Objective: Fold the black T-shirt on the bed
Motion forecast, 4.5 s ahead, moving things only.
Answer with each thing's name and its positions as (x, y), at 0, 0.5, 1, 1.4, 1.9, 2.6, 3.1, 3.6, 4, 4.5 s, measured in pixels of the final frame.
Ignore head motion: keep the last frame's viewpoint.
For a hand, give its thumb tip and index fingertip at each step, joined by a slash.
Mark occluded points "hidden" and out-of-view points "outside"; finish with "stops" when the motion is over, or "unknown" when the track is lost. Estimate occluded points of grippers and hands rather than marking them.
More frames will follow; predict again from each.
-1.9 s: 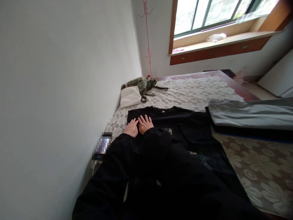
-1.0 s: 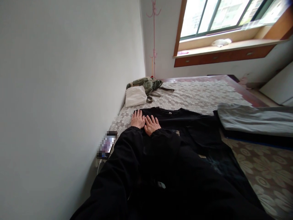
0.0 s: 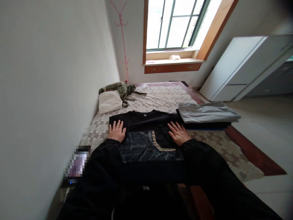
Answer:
left hand: (124, 129)/(123, 122) (120, 116)/(122, 115) (119, 113)/(119, 113) (117, 113)/(117, 112) (128, 126)/(127, 120) (128, 126)/(127, 119) (127, 126)/(126, 119) (132, 144)/(129, 135) (91, 168)/(90, 160) (80, 172)/(78, 167)
right hand: (170, 133)/(167, 125) (168, 114)/(165, 113) (168, 112)/(167, 112) (166, 110)/(166, 109) (165, 123)/(160, 119) (165, 118)/(163, 113) (161, 128)/(160, 121) (168, 143)/(165, 134) (181, 196)/(174, 194) (157, 214)/(153, 214)

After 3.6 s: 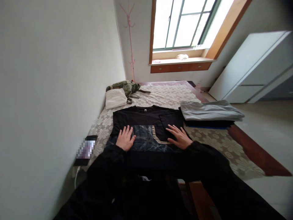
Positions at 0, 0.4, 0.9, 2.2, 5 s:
black T-shirt: (148, 139) (150, 139) (150, 139) (150, 139) (149, 147)
left hand: (134, 135)/(132, 128) (98, 151)/(97, 145) (89, 154)/(88, 150) (85, 156)/(81, 152) (102, 193)/(102, 185)
right hand: (168, 137)/(165, 129) (175, 181)/(169, 179) (153, 196)/(150, 198) unknown

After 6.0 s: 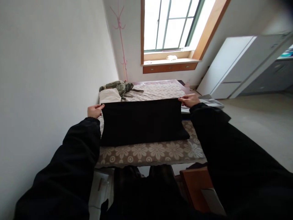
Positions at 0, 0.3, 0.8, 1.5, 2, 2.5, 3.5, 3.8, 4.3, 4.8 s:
black T-shirt: (143, 122) (143, 122) (143, 123) (144, 124) (144, 123) (143, 122) (141, 120) (143, 120) (142, 125) (145, 139)
left hand: (104, 105)/(103, 107) (111, 105)/(109, 106) (111, 106)/(109, 106) (112, 107)/(111, 107) (112, 106)/(111, 107) (110, 111)/(109, 111) (113, 118)/(108, 119) (109, 132)/(104, 130) (99, 140)/(94, 139) (99, 165)/(88, 167)

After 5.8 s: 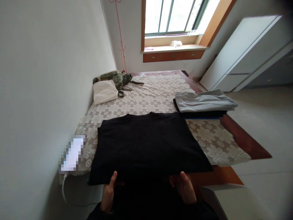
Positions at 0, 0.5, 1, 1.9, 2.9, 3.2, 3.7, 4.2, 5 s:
black T-shirt: (146, 145) (146, 146) (145, 145) (146, 146) (147, 144) (147, 150) (147, 140) (145, 134) (145, 134)
right hand: (179, 172)/(172, 178) (143, 174)/(141, 182) (152, 169)/(151, 167) unknown

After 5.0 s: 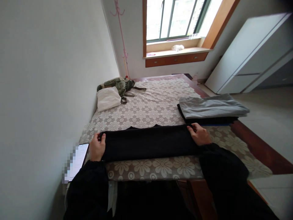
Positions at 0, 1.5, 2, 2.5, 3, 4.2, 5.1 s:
left hand: (104, 135)/(102, 134) (107, 139)/(106, 135) (106, 140)/(107, 134) (140, 146)/(143, 135) (141, 146)/(142, 136) (121, 143)/(119, 132) (121, 141)/(118, 131)
right hand: (189, 127)/(189, 127) (188, 128)/(190, 125) (190, 130)/(192, 122) (147, 149)/(142, 139) (144, 147)/(140, 136) (177, 140)/(178, 130) (172, 141)/(175, 130)

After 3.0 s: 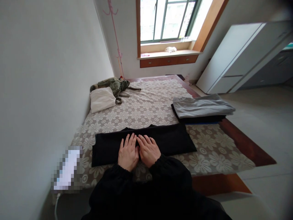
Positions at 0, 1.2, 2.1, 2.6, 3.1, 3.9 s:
left hand: (137, 146)/(138, 137) (116, 144)/(113, 134) (116, 142)/(113, 132) (124, 157)/(126, 143) (117, 145)/(118, 134) (108, 151)/(110, 140)
right hand: (139, 147)/(136, 137) (171, 139)/(172, 129) (167, 140)/(169, 130) (129, 152)/(126, 140) (162, 142)/(163, 132) (172, 142)/(170, 132)

